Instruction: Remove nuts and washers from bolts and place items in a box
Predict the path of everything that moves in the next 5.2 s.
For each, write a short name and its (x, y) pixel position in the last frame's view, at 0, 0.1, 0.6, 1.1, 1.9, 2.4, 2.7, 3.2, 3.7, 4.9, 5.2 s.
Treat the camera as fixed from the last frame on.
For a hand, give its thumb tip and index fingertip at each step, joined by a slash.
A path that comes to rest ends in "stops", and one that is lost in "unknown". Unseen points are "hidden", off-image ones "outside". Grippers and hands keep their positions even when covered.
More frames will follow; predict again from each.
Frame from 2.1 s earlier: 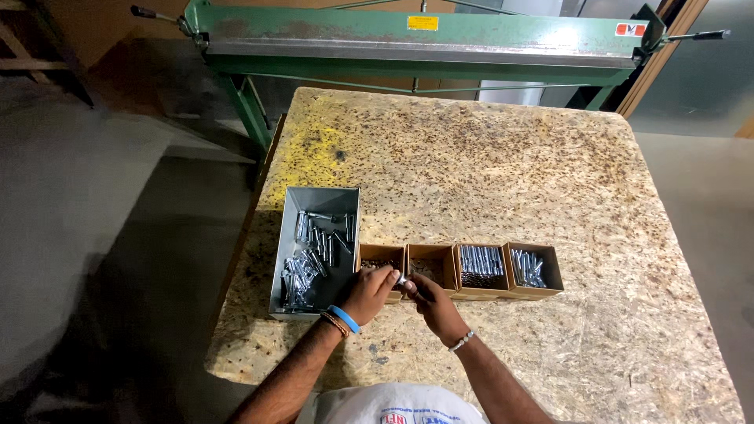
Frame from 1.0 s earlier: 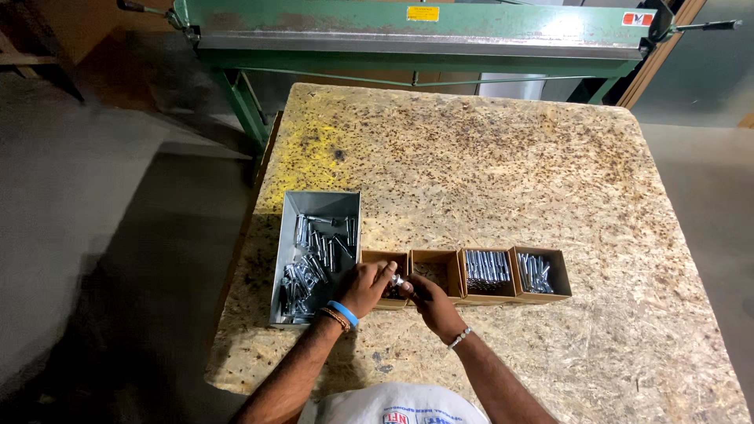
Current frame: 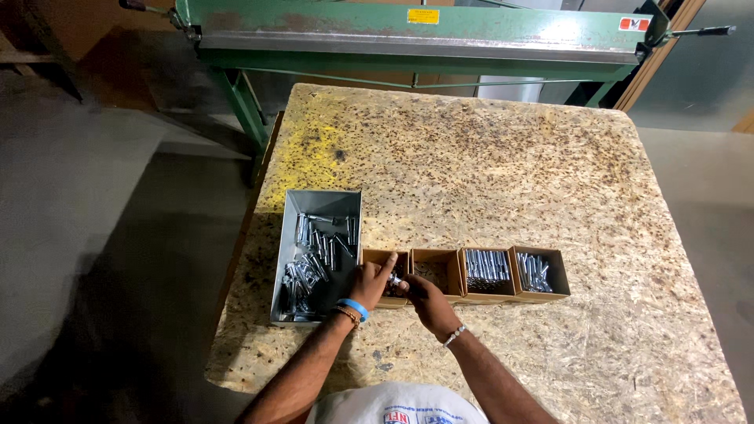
silver anchor bolt: (403, 284) (404, 284) (402, 282) (407, 283) (473, 308) (484, 313) (495, 310) (502, 301) (535, 292) hidden hidden
metal anchor sleeve: hidden hidden hidden hidden (467, 297) (469, 258) (478, 258) (484, 265) hidden hidden hidden
left hand: (393, 255)/(381, 285) (396, 260)/(390, 276) (392, 256)/(389, 269) (386, 252)/(377, 267) (474, 298)/(464, 299) (481, 265)/(474, 256) (478, 266)/(479, 255) (482, 271)/(489, 260) (478, 290)/(480, 293) (330, 265)/(333, 249) (334, 246)/(337, 239)
right hand: (398, 278)/(394, 280) (401, 279)/(397, 281) (398, 278)/(398, 278) (404, 277)/(401, 278) (470, 315)/(464, 301) (480, 319)/(478, 324) (492, 317)/(484, 312) (498, 312)/(495, 303) (529, 304)/(533, 298) (441, 295)/(439, 278) (426, 293)/(424, 286)

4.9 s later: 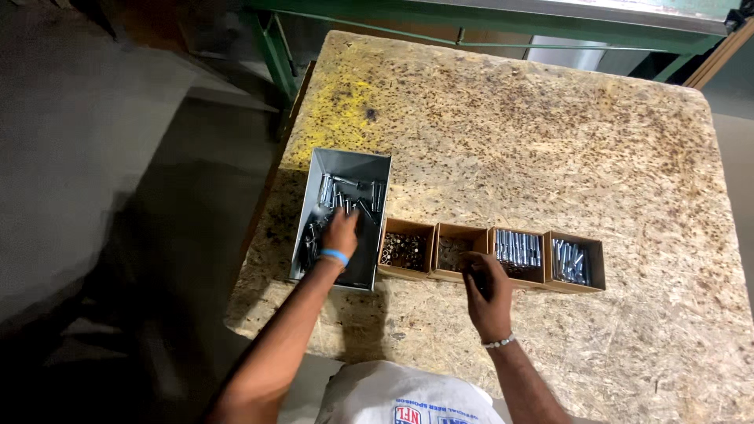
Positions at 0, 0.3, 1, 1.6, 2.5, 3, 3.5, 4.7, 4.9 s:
silver anchor bolt: hidden hidden (393, 254) (422, 264) (426, 255) (421, 256) (440, 262) (580, 279) (583, 260)
left hand: (351, 229)/(356, 214) (357, 211)/(360, 204) (396, 263)/(397, 245) (415, 250)/(400, 258) (413, 240)/(404, 256) (403, 224)/(390, 253) (436, 262)/(440, 250) (492, 270)/(493, 265) (466, 252)/(463, 254)
right hand: (464, 274)/(465, 257) (450, 271)/(448, 264) (397, 272)/(390, 258) (414, 262)/(412, 269) (425, 256)/(418, 256) (420, 260)/(416, 256) (436, 265)/(432, 256) (580, 288)/(583, 281) (585, 273)/(585, 268)

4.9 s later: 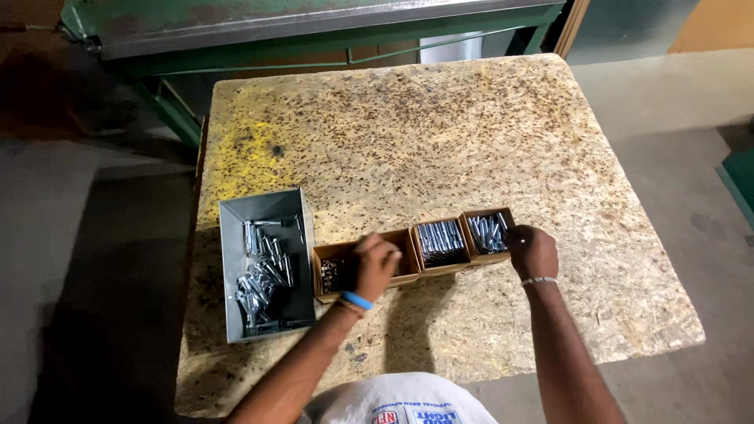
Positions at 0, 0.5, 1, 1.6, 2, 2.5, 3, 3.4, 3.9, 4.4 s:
silver anchor bolt: hidden hidden hidden (352, 275) (377, 283) (384, 265) (384, 265) (382, 264) (381, 264) (395, 257)
small hex nut: hidden hidden hidden hidden hidden hidden (377, 258) (375, 257) (373, 260) (347, 262)
left hand: (398, 253)/(396, 256) (257, 292)/(258, 293) (299, 270)/(301, 271) (340, 277)/(341, 276) (365, 272)/(360, 279) (372, 248)/(365, 264) (372, 258)/(368, 263) (372, 253)/(363, 271) (370, 250)/(368, 266) (350, 261)/(341, 256)
right hand: (509, 236)/(509, 232) (456, 264)/(448, 241) (357, 280)/(356, 272) (354, 279)/(347, 280) (372, 282)/(367, 279) (381, 267)/(378, 258) (381, 267)/(379, 257) (380, 273)/(379, 258) (380, 272)/(376, 259) (389, 265)/(389, 255)

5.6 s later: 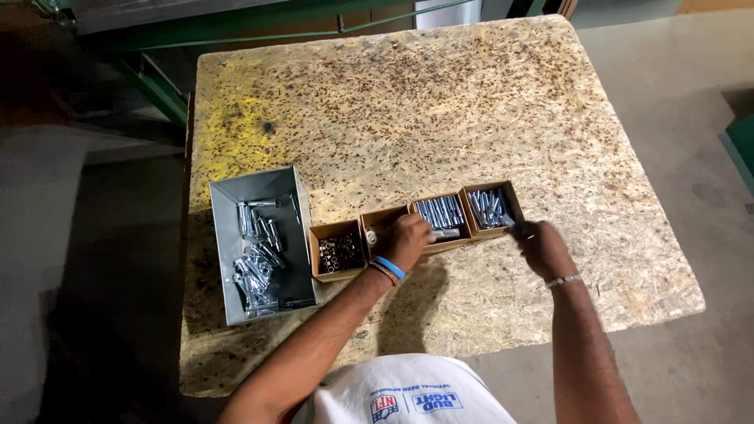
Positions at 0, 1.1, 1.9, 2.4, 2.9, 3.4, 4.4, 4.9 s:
silver anchor bolt: hidden hidden (289, 232) (348, 257) (361, 257) (363, 249) stops
left hand: (434, 241)/(429, 235) (292, 257)/(287, 251) (298, 237)/(294, 237) (327, 258)/(328, 241) (340, 235)/(339, 265) (343, 240)/(347, 265) (350, 231)/(336, 262) (356, 235)/(347, 264)
right hand: (509, 231)/(511, 237) (399, 243)/(390, 239) (361, 257)/(354, 263) (356, 258)/(345, 265) (359, 256)/(355, 255) (363, 247)/(357, 242) (363, 255)/(359, 248) (363, 256)/(362, 249)

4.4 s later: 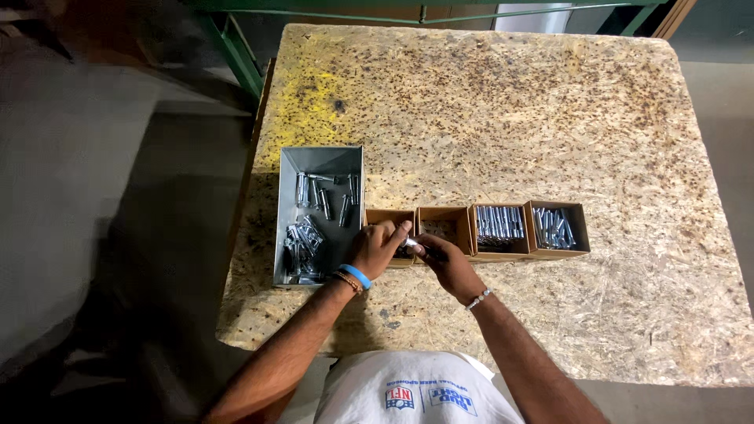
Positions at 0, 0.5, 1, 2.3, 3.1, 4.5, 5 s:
silver anchor bolt: (415, 245) (414, 245) (422, 245) (470, 272) (567, 224) hidden hidden
silver anchor bolt: hidden hidden hidden hidden hidden (363, 215) (423, 259)
left hand: (405, 221)/(385, 249) (406, 227)/(392, 253) (394, 222)/(393, 237) (455, 274)/(451, 270) (435, 251)/(433, 254) (363, 228)/(366, 239) (415, 252)/(417, 248)
right hand: (413, 248)/(409, 241) (412, 249)/(411, 241) (422, 247)/(419, 240) (457, 275)/(453, 267) (566, 230)/(568, 225) (400, 244)/(395, 239) (423, 257)/(419, 269)

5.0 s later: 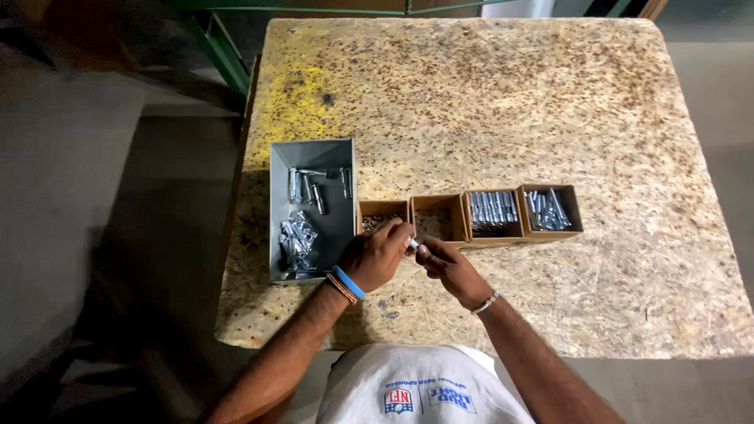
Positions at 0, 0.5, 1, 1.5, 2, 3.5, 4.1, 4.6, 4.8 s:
silver anchor bolt: (416, 246) (420, 240) (409, 237) (406, 233) (418, 233) (548, 202) hidden hidden hidden
left hand: (408, 239)/(409, 236) (410, 230)/(410, 236) (393, 220)/(386, 239) (392, 221)/(393, 227) (410, 228)/(407, 217) (408, 225)/(401, 227) (304, 242)/(303, 240) (320, 234)/(316, 234) (339, 236)/(332, 232)
right hand: (416, 245)/(413, 256) (418, 243)/(414, 238) (407, 236)/(400, 233) (404, 232)/(397, 232) (416, 234)/(414, 225) (547, 211)/(551, 203) (439, 248)/(436, 218) (396, 252)/(393, 244) (387, 261)/(386, 234)

